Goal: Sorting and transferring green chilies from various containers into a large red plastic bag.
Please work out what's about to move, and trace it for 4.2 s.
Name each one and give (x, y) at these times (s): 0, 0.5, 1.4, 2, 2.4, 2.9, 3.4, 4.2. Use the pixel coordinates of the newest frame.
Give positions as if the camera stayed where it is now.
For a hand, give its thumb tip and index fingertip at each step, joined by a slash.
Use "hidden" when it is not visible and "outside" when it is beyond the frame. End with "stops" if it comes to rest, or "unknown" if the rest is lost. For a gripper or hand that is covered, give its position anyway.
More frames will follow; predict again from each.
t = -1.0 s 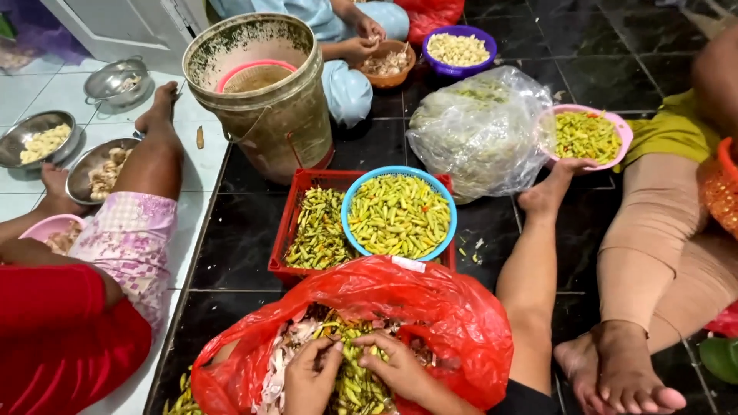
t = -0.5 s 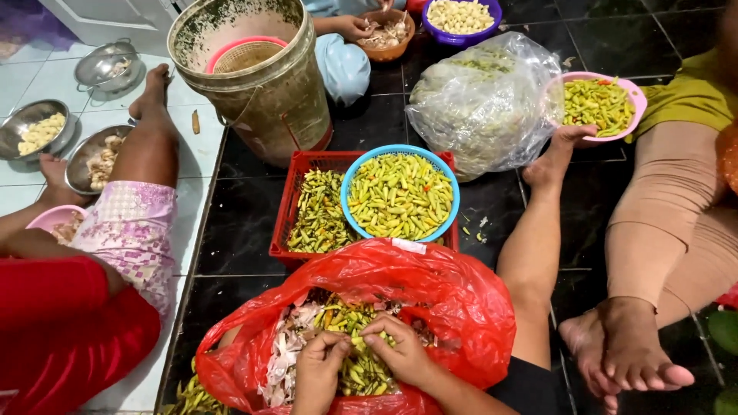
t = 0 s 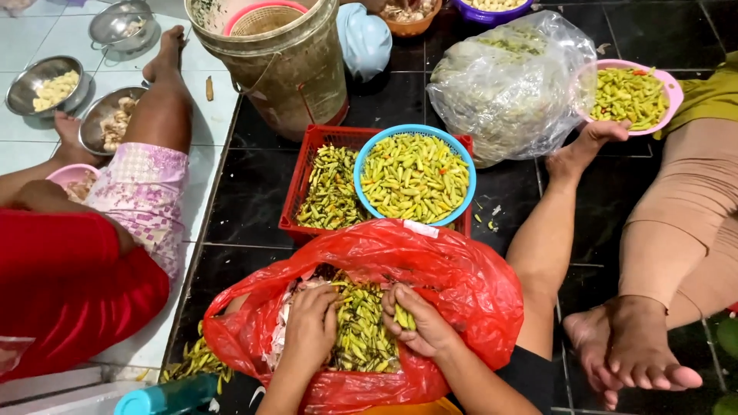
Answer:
handful of green chilies: (404, 317) (394, 319) (381, 318) (435, 249) (417, 180) hidden hidden hidden
small orange chili: hidden hidden (326, 300) (326, 300) (331, 305) (338, 311) (344, 317) (200, 327)
left hand: (333, 308)/(338, 297) (340, 310)/(342, 295) (360, 324)/(356, 316) (340, 335)/(339, 330) (316, 347)/(314, 340) (345, 319)/(343, 304) (356, 327)/(344, 312) (218, 331)/(178, 315)
right hand: (397, 292)/(393, 302) (377, 308)/(377, 303) (367, 321)/(364, 315) (419, 258)/(416, 247) (403, 182)/(406, 173) (403, 196)/(410, 171) (365, 322)/(358, 293) (364, 310)/(363, 292)

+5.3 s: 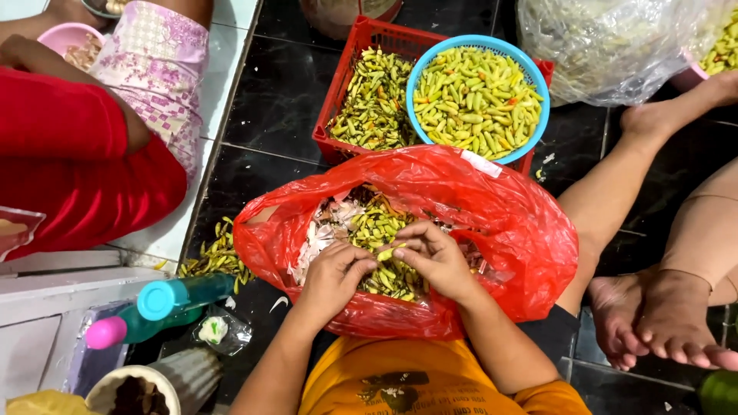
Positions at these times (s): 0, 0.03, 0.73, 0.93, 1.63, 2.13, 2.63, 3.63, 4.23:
small bunch of green chilies: (390, 252) (389, 253) (410, 247) (407, 245) (387, 242) (384, 248) (418, 227) (425, 227) (400, 237)
left hand: (374, 262)/(373, 265) (373, 261)/(372, 266) (353, 243)/(359, 235) (362, 246)/(360, 242) (363, 239)/(360, 235) (367, 241)/(367, 246) (377, 247)/(378, 237) (385, 236)/(379, 224) (382, 230)/(382, 238)
right hand: (394, 254)/(396, 233) (395, 253)/(397, 231) (409, 228)/(404, 212) (402, 231)/(399, 217) (371, 253)/(372, 230) (383, 248)/(374, 243) (415, 228)/(414, 208) (430, 200)/(416, 198) (388, 242)/(389, 231)

